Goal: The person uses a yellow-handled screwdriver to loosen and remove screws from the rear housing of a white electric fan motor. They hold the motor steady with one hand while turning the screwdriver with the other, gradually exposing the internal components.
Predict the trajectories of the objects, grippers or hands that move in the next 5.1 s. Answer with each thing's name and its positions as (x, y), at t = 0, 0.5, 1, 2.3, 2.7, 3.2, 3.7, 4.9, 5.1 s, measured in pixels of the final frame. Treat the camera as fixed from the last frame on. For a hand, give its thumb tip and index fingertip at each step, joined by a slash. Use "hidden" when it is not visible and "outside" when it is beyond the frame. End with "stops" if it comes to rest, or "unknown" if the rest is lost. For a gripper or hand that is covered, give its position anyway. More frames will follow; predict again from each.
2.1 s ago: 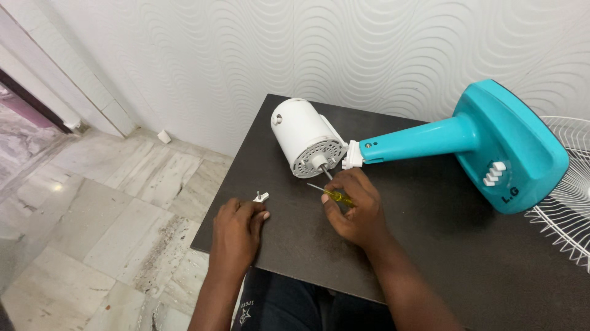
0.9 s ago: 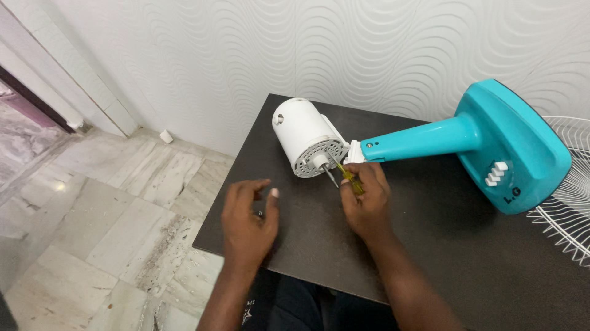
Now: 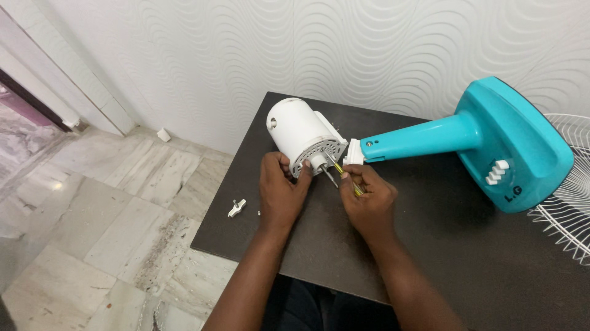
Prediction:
white fan motor: (305, 137) (301, 138) (300, 138) (293, 141) stops
right hand: (345, 174)/(346, 168) (344, 175)/(346, 172) (346, 175)/(351, 170) (341, 173)/(350, 169) (349, 169)/(351, 171) (349, 171)/(355, 159) (343, 176)/(354, 156) (339, 178)/(348, 161) (342, 171)/(349, 156)

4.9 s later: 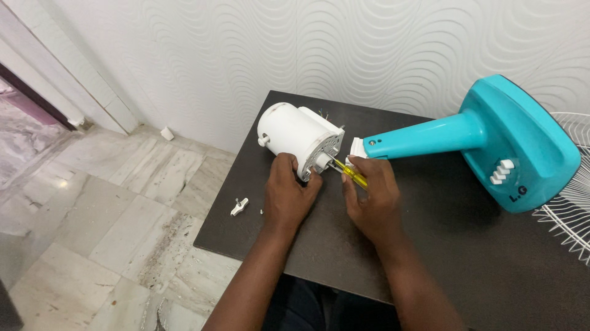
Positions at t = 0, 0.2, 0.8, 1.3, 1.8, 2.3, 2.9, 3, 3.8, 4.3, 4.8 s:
yellow-handled screwdriver: (347, 171) (345, 169) (346, 169) (346, 167) (339, 180) stops
right hand: (344, 176)/(353, 159) (347, 170)/(354, 155) (342, 173)/(352, 157) (343, 171)/(350, 158) (335, 179)/(340, 172) (336, 176)/(339, 170) (334, 180)/(338, 168) (335, 181)/(337, 168) (333, 181)/(343, 173) (333, 180)/(341, 185) (334, 177)/(340, 174)

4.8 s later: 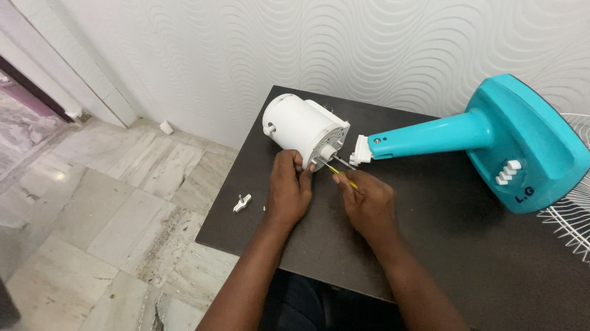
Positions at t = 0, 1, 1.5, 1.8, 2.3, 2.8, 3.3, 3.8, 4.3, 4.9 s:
left hand: (311, 166)/(301, 161) (309, 166)/(299, 161) (310, 167)/(301, 163) (311, 167)/(301, 163) (311, 164)/(299, 159) (310, 165)/(300, 161) (311, 163)/(300, 159) (314, 161)/(297, 165) (310, 159)/(298, 160) (306, 160)/(299, 147)
right hand: (336, 176)/(342, 172) (334, 180)/(337, 171) (335, 180)/(336, 164) (334, 179)/(344, 166) (340, 176)/(344, 169) (338, 174)/(345, 174) (342, 173)/(345, 185) (334, 179)/(342, 187) (334, 180)/(341, 193) (335, 179)/(340, 193)

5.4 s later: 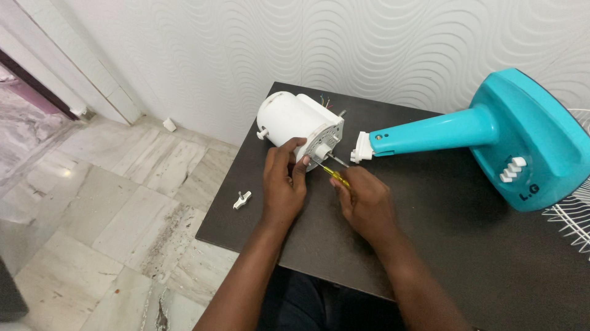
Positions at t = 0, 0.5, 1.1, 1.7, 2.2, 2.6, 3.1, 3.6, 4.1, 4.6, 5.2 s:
left hand: (308, 157)/(304, 141) (308, 157)/(304, 141) (307, 157)/(304, 140) (308, 157)/(304, 140) (307, 157)/(304, 141) (307, 158)/(305, 141) (307, 157)/(304, 141) (309, 157)/(305, 141) (308, 157)/(304, 141) (317, 158)/(300, 156) (310, 157)/(299, 157)
right hand: (333, 182)/(341, 180) (333, 175)/(341, 180) (333, 173)/(335, 168) (334, 173)/(336, 162) (328, 180)/(334, 160) (333, 174)/(334, 167) (329, 180)/(331, 165) (330, 180)/(332, 166) (331, 183)/(328, 178) (333, 178)/(335, 171) (337, 177)/(338, 171)

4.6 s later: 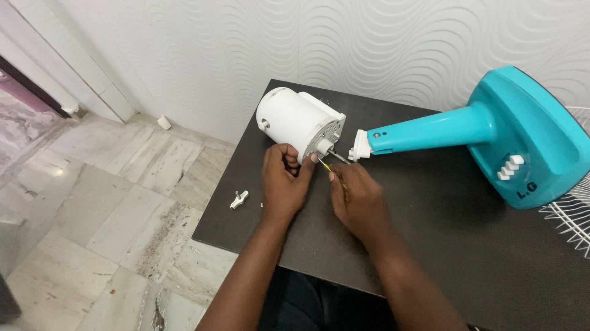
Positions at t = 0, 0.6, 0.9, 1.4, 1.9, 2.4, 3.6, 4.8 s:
right hand: (331, 176)/(332, 168) (335, 175)/(336, 168) (344, 170)/(347, 163) (359, 170)/(345, 182) (341, 167)/(341, 190) (340, 170)/(347, 163) (335, 174)/(343, 158) (333, 177)/(336, 151)

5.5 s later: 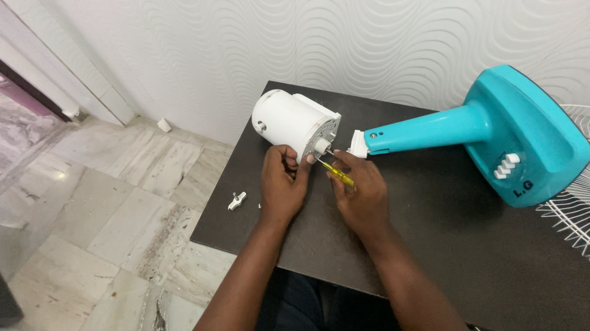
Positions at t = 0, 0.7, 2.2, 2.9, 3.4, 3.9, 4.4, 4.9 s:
yellow-handled screwdriver: (336, 172) (346, 162) (333, 178) stops
white fan motor: (295, 125) (295, 124) (301, 116) (299, 112) stops
left hand: (312, 158)/(296, 156) (304, 159)/(294, 147) (310, 148)/(316, 138) (315, 152)/(317, 134) (320, 150)/(325, 128) (328, 153)/(327, 135) (322, 151)/(324, 135) (319, 151)/(326, 137)
right hand: (330, 174)/(338, 153) (339, 163)/(346, 156) (324, 179)/(327, 167) stops

